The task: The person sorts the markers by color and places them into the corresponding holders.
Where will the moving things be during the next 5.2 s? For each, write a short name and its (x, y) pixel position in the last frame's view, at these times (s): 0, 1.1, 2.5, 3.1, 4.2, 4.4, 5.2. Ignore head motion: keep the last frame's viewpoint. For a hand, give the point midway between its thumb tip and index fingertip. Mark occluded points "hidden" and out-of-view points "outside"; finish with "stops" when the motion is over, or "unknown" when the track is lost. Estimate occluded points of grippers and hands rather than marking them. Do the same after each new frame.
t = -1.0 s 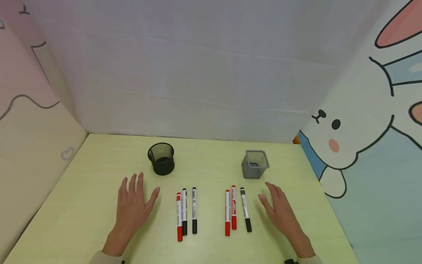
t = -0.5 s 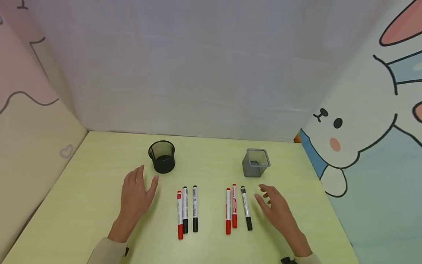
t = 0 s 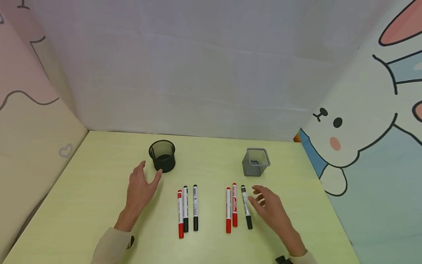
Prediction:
red-capped white marker: (235, 205) (235, 205) (234, 204) (235, 203) (235, 189) (232, 182) (212, 159)
left hand: (151, 166) (158, 157) unknown
right hand: (249, 194) (236, 201) (231, 203) (232, 201) (233, 186) (230, 179) (211, 155)

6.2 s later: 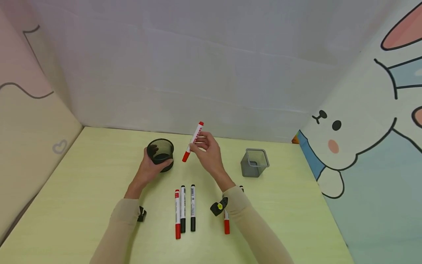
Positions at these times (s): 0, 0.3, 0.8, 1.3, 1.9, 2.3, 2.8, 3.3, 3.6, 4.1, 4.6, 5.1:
red-capped white marker: (193, 142) (186, 138) (174, 136) (164, 143) (156, 150) (154, 155) (154, 154) (160, 149) stops
right hand: (192, 140) (184, 136) (173, 135) (163, 142) (154, 149) (152, 155) (153, 154) (157, 152) (164, 152) (178, 152) (190, 156) (201, 160)

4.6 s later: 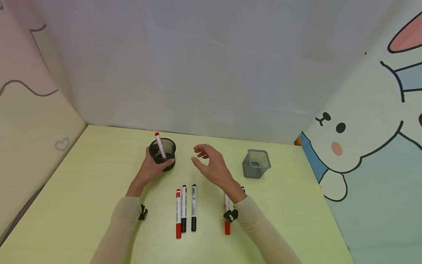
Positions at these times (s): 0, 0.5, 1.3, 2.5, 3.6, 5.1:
red-capped white marker: (227, 211) (227, 211) (227, 211) (227, 211) (229, 210) (223, 181)
right hand: (192, 155) (202, 160) (219, 174) (226, 202) (224, 205) (222, 175)

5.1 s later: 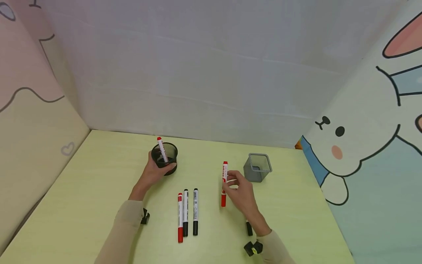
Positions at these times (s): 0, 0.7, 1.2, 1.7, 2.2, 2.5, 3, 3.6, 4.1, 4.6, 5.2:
red-capped white marker: (224, 184) (218, 170) (209, 162) (204, 155) (195, 148) (191, 145) (183, 139) (174, 143) (168, 147) (161, 151) (159, 158)
right hand: (223, 179) (217, 166) (209, 157) (203, 151) (195, 144) (191, 140) (183, 136) (173, 140) (167, 146) (160, 151) (159, 155)

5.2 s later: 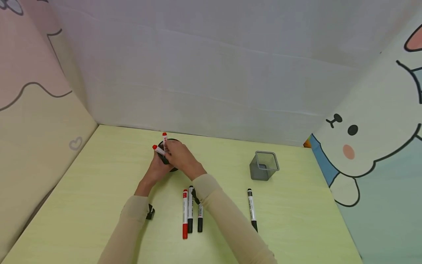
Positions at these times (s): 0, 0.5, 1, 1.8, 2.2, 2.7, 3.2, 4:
right hand: (164, 152) (165, 148) (169, 146) (176, 155) (179, 162) (181, 175) (182, 190) (181, 206)

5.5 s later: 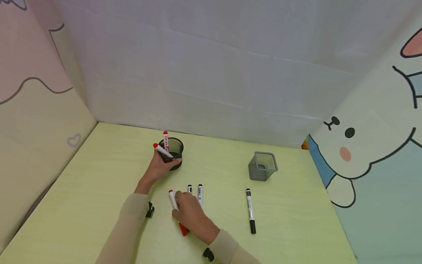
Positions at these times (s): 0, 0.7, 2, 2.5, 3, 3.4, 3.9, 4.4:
red-capped white marker: (178, 213) (179, 205) (189, 168) (191, 155) (190, 144) (187, 137) (180, 138) (177, 144)
right hand: (174, 207) (175, 198) (187, 162) (189, 150) (188, 140) (185, 133) (179, 134) (173, 141)

